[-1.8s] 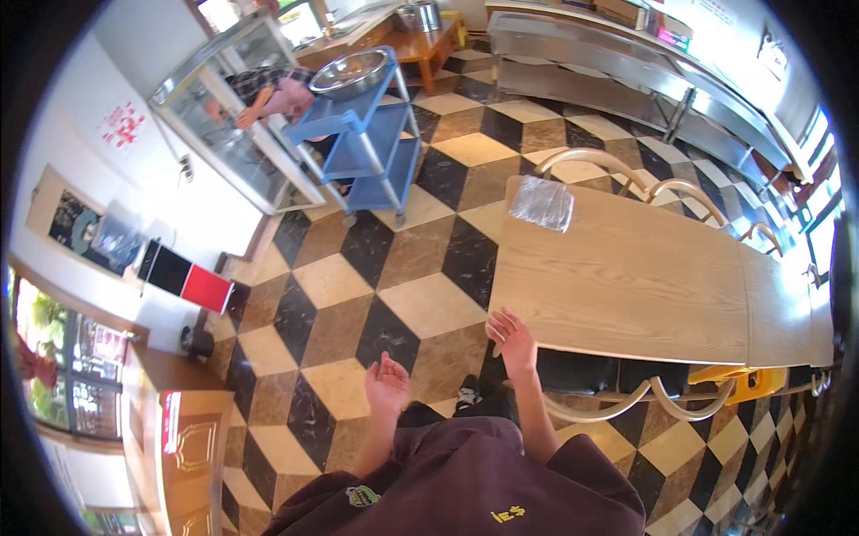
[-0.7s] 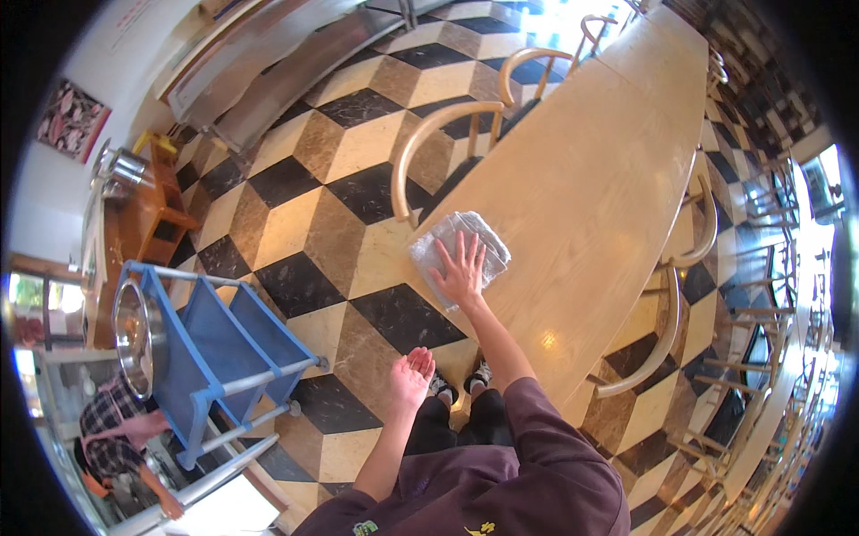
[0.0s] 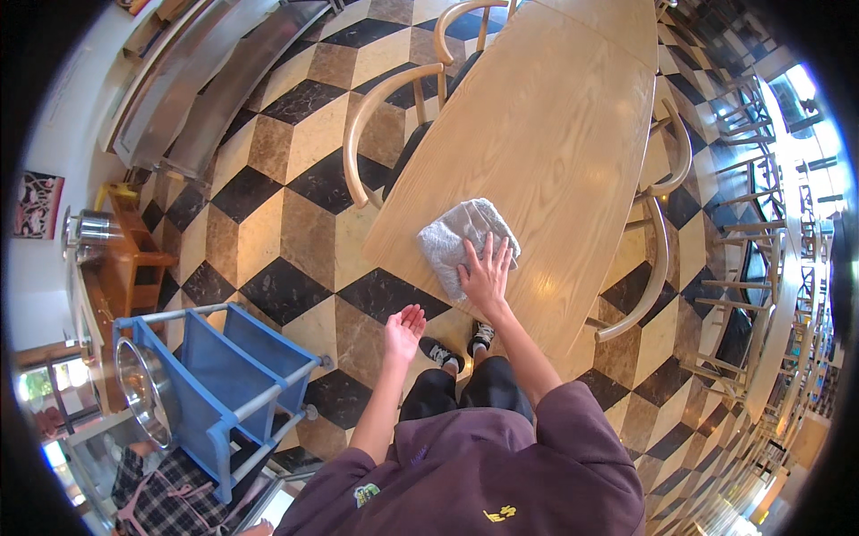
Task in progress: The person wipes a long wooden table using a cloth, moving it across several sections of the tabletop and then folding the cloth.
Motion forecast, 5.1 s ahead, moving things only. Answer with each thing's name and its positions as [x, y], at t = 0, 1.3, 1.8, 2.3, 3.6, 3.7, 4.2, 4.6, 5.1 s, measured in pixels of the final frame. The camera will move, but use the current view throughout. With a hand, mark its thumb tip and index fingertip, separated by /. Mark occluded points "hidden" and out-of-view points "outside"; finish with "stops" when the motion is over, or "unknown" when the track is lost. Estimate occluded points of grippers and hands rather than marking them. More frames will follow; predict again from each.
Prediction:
light gray cleaning cloth: [468, 247] [583, 276] [432, 211] [481, 140] [503, 174] [498, 162] [457, 199] [439, 243] [532, 62]
left hand: [400, 312]/[410, 306] [388, 207]/[386, 191] [388, 199]/[397, 202] [385, 197]/[386, 203] [421, 141]/[443, 139] [421, 139]/[444, 138] [423, 123]/[449, 130] [449, 95]/[470, 100] [485, 38]/[503, 41]
right hand: [457, 267]/[467, 238] [555, 268]/[588, 261] [393, 218]/[419, 197] [441, 145]/[465, 122] [480, 158]/[510, 163] [472, 146]/[501, 149] [429, 190]/[457, 192] [435, 229]/[450, 252] [513, 53]/[533, 58]

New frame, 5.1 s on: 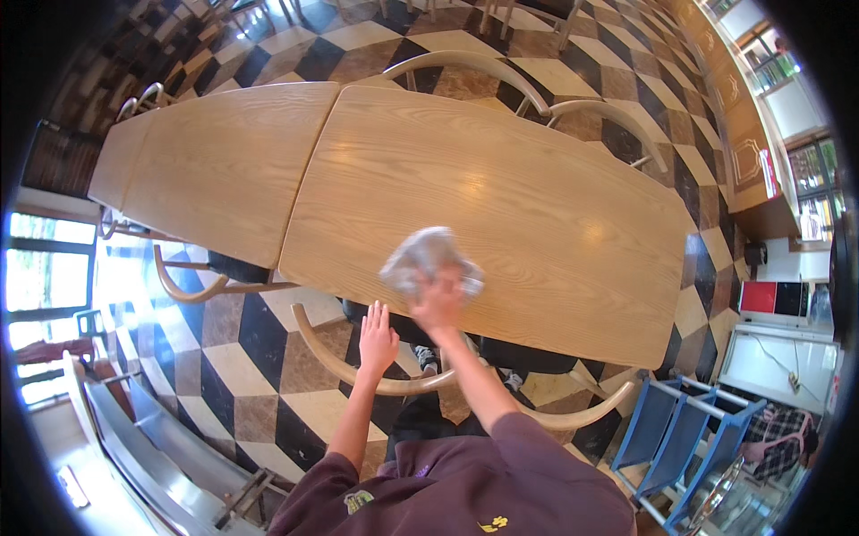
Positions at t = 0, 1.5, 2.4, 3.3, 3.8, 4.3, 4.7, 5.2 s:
light gray cleaning cloth: [429, 265] [356, 242] [502, 241] [400, 171] [388, 170] [296, 196] [333, 264] [324, 220]
left hand: [390, 331]/[384, 307] [315, 306]/[316, 280] [311, 281]/[319, 253] [302, 262]/[317, 244] [295, 260]/[307, 238] [272, 273]/[282, 249] [267, 279]/[277, 254] [263, 278]/[269, 250]
right hand: [410, 292]/[419, 265] [338, 275]/[343, 246] [483, 249]/[506, 230] [386, 196]/[395, 169] [369, 181]/[386, 162] [287, 225]/[285, 198] [322, 298]/[321, 265] [307, 236]/[321, 214]

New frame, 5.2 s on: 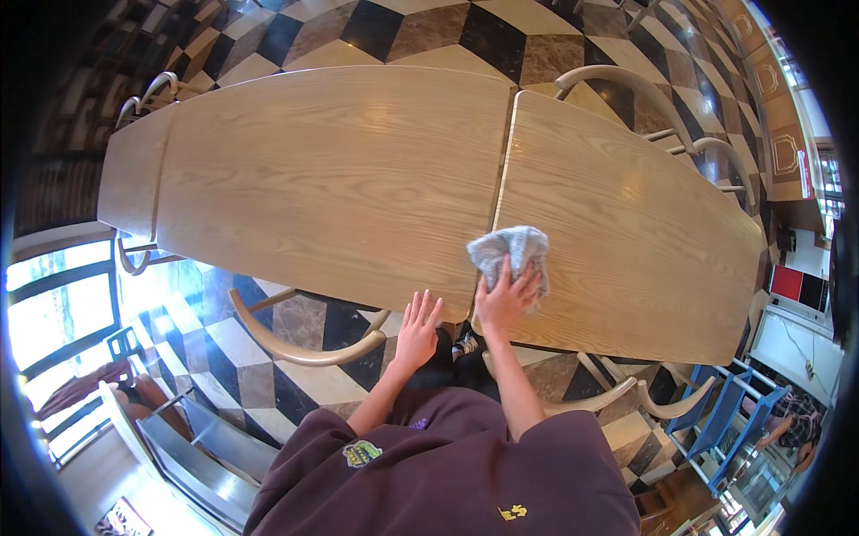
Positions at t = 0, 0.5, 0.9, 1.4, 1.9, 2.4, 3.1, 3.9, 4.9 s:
light gray cleaning cloth: [510, 261] [469, 258] [551, 291] [460, 256] [296, 253] [460, 263] [407, 183] [298, 222] [291, 248]
left hand: [431, 330]/[440, 299] [414, 329]/[424, 301] [387, 321]/[394, 294] [351, 319]/[358, 295] [315, 330]/[322, 313] [301, 327]/[307, 315] [261, 292]/[266, 271] [253, 286]/[258, 263] [210, 279]/[211, 259]
right hand: [486, 278]/[508, 256] [461, 289]/[467, 262] [540, 305]/[560, 285] [439, 266]/[462, 247] [295, 283]/[286, 258] [451, 280]/[465, 255] [386, 180]/[410, 160] [292, 246]/[292, 218] [279, 247]/[294, 238]

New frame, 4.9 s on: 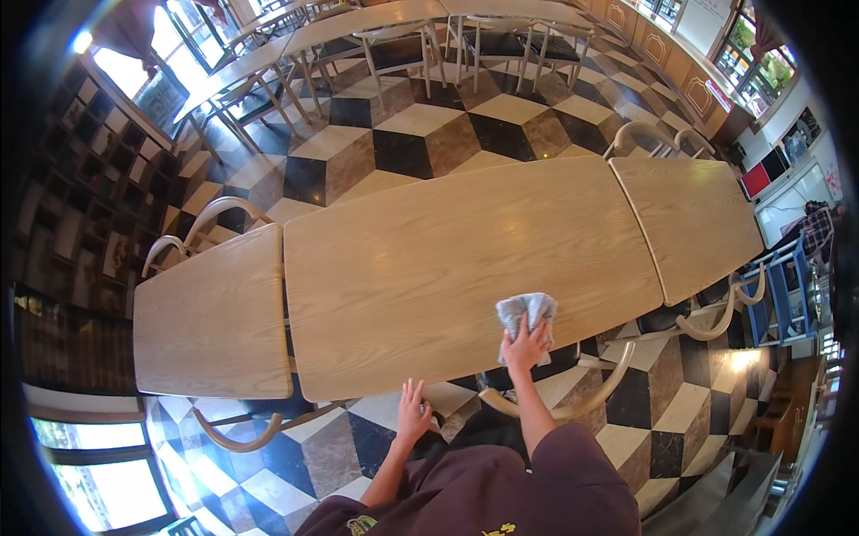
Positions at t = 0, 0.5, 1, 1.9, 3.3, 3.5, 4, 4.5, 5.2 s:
light gray cleaning cloth: [526, 324] [373, 363] [470, 327] [376, 316] [306, 288] [316, 308] [306, 298] [366, 217] [365, 261]
left hand: [427, 405]/[422, 382] [372, 414]/[362, 391] [387, 405]/[379, 381] [325, 402]/[317, 379] [321, 359]/[310, 336] [325, 361]/[315, 344] [328, 366]/[319, 346] [332, 322]/[310, 302] [316, 325]/[303, 306]
right hand: [507, 333]/[527, 313] [364, 390]/[360, 366] [470, 354]/[471, 327] [369, 333]/[374, 311] [311, 308]/[297, 286] [320, 334]/[308, 309] [309, 321]/[295, 299] [366, 235]/[366, 213] [355, 279]/[362, 257]

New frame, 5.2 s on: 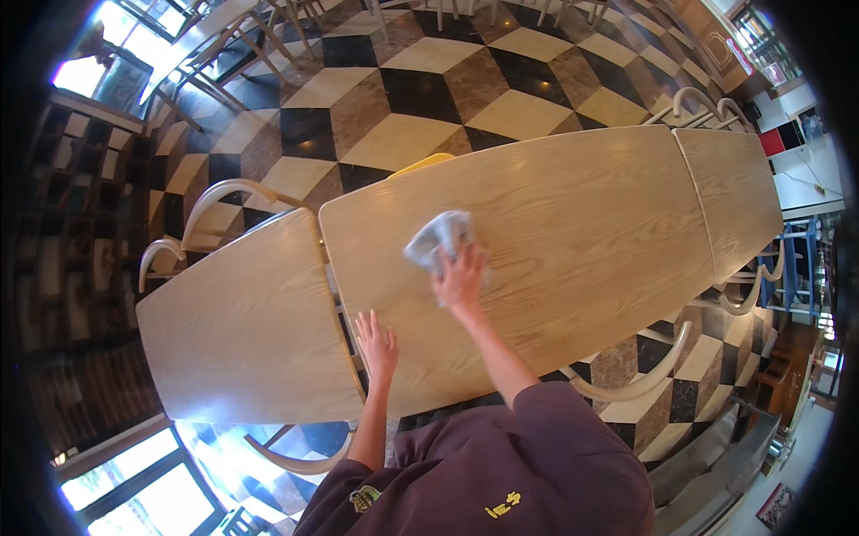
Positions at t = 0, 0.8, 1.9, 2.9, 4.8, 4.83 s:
light gray cleaning cloth: [446, 251] [506, 341] [283, 383] [343, 387] [311, 344] [300, 342]
left hand: [390, 330]/[370, 310] [388, 418]/[383, 402] [282, 424]/[274, 409] [275, 425]/[270, 407] [254, 420]/[251, 402] [254, 420]/[250, 403]
right hand: [435, 272]/[442, 246] [499, 358]/[506, 332] [284, 398]/[277, 381] [341, 397]/[340, 381] [303, 349]/[308, 332] [289, 349]/[290, 331]

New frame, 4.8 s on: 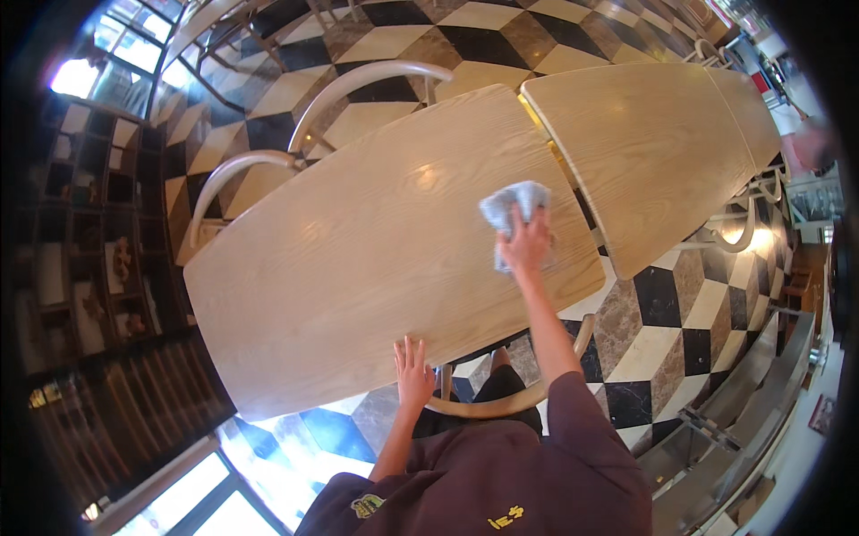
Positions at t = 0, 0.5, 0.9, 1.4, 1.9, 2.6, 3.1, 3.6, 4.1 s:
light gray cleaning cloth: [517, 220] [353, 316] [429, 263] [553, 224] [369, 319] [400, 307] [442, 259] [328, 300] [274, 368]
left hand: [427, 368]/[422, 341] [417, 384]/[409, 360] [410, 384]/[406, 357] [387, 389]/[383, 365] [324, 406]/[318, 383] [318, 412]/[316, 389] [318, 414]/[316, 391] [307, 410]/[304, 389] [266, 408]/[256, 388]
right hand: [492, 239]/[504, 208] [357, 344]/[336, 318] [437, 289]/[424, 261] [537, 236]/[552, 212] [359, 336]/[366, 314] [405, 332]/[402, 305] [429, 266]/[439, 237] [321, 313]/[319, 287] [284, 385]/[265, 366]

